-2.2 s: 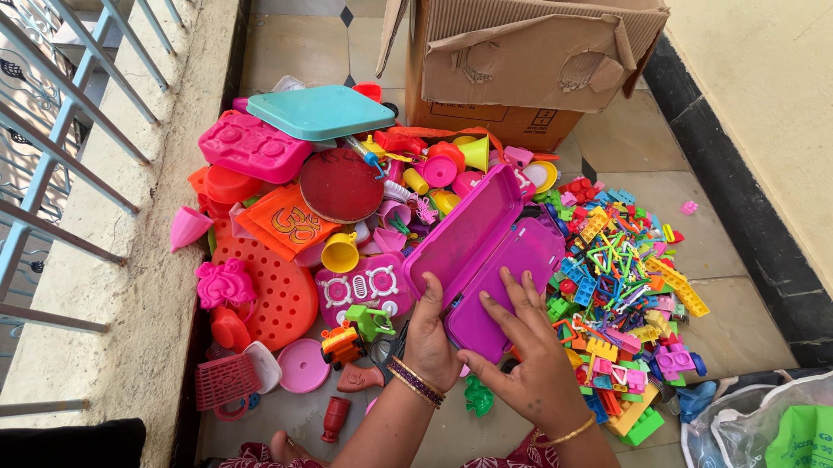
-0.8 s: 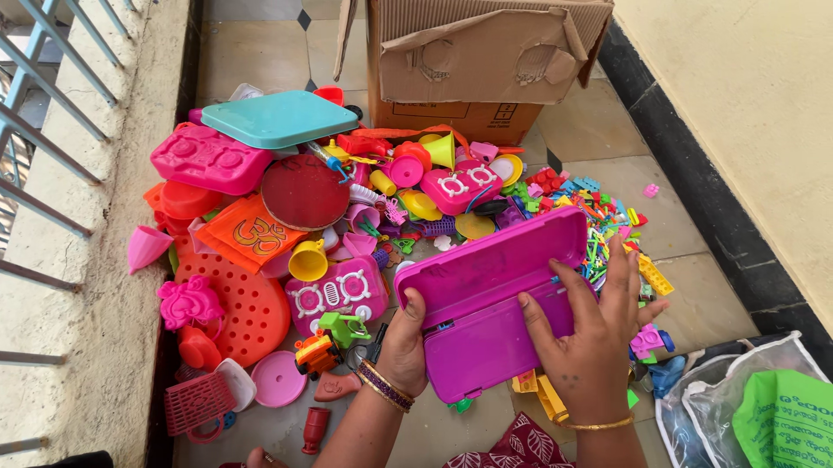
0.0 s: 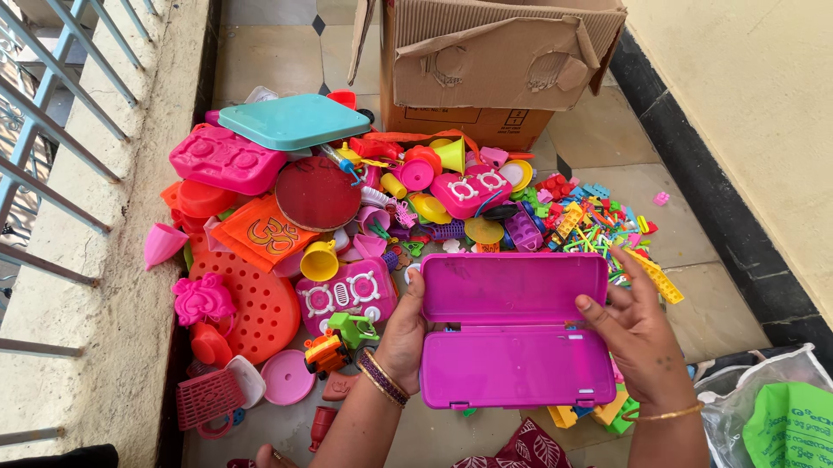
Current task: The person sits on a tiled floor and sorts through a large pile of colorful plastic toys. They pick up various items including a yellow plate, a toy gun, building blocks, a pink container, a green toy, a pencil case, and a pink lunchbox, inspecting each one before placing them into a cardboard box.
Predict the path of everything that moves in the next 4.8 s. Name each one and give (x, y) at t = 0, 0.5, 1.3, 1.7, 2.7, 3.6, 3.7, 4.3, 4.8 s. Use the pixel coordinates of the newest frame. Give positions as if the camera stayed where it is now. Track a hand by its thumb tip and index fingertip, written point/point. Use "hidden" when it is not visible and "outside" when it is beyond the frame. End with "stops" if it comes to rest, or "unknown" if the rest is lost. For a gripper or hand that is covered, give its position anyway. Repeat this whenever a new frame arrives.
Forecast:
purple and blue pencil case: (515, 330) (468, 283) (428, 298) (427, 302) (476, 286) (456, 290) (450, 288) (447, 287) (463, 286)
left hand: (410, 269)/(467, 274) (379, 322)/(430, 268) (413, 275)/(419, 268) (418, 277)/(408, 270) (426, 281)/(394, 243) (480, 315)/(404, 252) (496, 328)/(422, 258) (500, 332)/(439, 262) (505, 346)/(461, 263)
right hand: (584, 301)/(609, 248) (540, 285)/(551, 255) (463, 334)/(470, 292) (460, 337)/(467, 296) unknown

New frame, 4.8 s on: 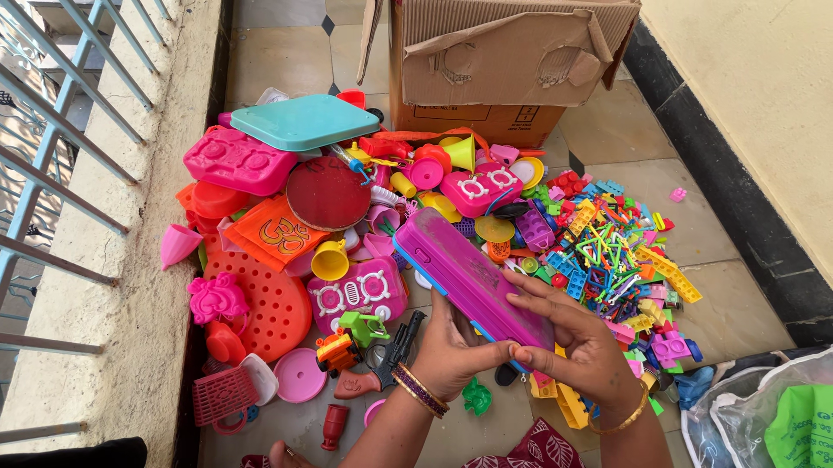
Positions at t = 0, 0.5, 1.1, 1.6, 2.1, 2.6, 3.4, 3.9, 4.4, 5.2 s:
purple and blue pencil case: (471, 286) (471, 284) (457, 273) outside hidden hidden hidden hidden hidden hidden
black toy gun with brown grip: (385, 360) (385, 360) (385, 360) (385, 360) (385, 360) (410, 327) (469, 410) (466, 340) (441, 294) (428, 287)
dark green toy figure: (476, 395) (476, 395) (476, 395) (476, 395) (476, 395) (476, 395) (476, 395) (476, 395) (476, 395) (460, 403)
left hand: (513, 346)/(469, 263) (511, 345)/(467, 261) (463, 285)/(412, 250) (396, 260)/(395, 251) (334, 256)/(331, 248) (324, 260)/(322, 253) (409, 266)/(404, 256) (422, 266)/(415, 258) (426, 266)/(409, 259) (400, 257)/(392, 253)
right hand: (515, 358)/(506, 298) (518, 347)/(507, 294) (476, 323)/(492, 288) outside (407, 231)/(411, 222) (394, 394)/(383, 360) (447, 385)/(453, 339) (454, 362)/(466, 293) (534, 395)/(554, 394) (449, 418)/(445, 407)

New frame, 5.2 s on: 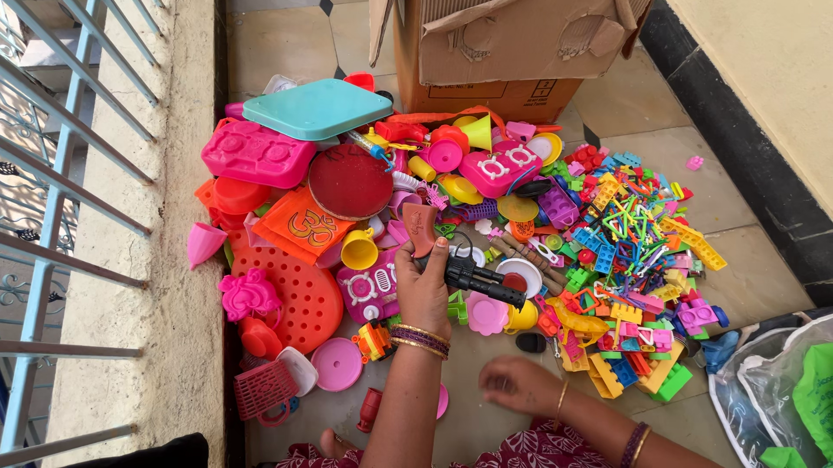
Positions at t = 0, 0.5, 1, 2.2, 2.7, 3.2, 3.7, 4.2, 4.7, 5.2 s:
black toy gun with brown grip: (462, 270) (451, 269) (448, 265) (571, 272) (588, 284) (574, 273) (532, 235) hidden hidden hidden
pink toy stove with white knobs: (371, 286) (371, 286) (371, 286) (371, 286) (371, 286) (371, 286) (371, 286) (371, 286) (393, 278) (490, 239)
dark green toy figure: (498, 382) (356, 409) (443, 312) (443, 312) (443, 312) (443, 312) (443, 312) hidden hidden hidden
red toy gas cylinder: (370, 409) (363, 383) (356, 366) stops
left hand: (441, 241)/(428, 237) (434, 239)/(424, 236) (433, 237)/(424, 236) (522, 264)/(464, 224) (557, 331)/(546, 284) (558, 318)/(541, 278) (529, 295)/(493, 237) (458, 247)/(432, 231) (386, 251)/(377, 250) (445, 244)/(429, 239)
right hand: (485, 397)/(481, 386) (393, 428)/(375, 405) (389, 400)/(372, 376) (602, 260)/(614, 244) (598, 245)/(593, 239) (586, 248)/(577, 242) (512, 275)/(521, 238) outside (407, 269)/(420, 227) (540, 243)/(534, 229)

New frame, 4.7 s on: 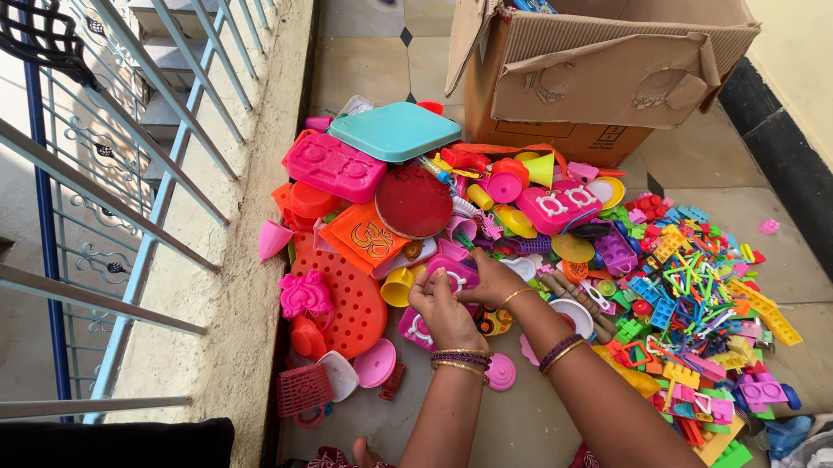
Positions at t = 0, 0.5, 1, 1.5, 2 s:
pink toy stove with white knobs: (436, 299) (539, 273) (542, 289) (551, 281) (557, 279)
left hand: (439, 273)/(429, 271) (500, 275)/(484, 267) (520, 276)/(518, 265) (529, 286)/(523, 271) (539, 297)/(529, 275)
right hand: (454, 293)/(470, 253) (598, 284)/(592, 269) (613, 327)/(607, 310) (618, 306)/(634, 299) (624, 305)/(635, 301)

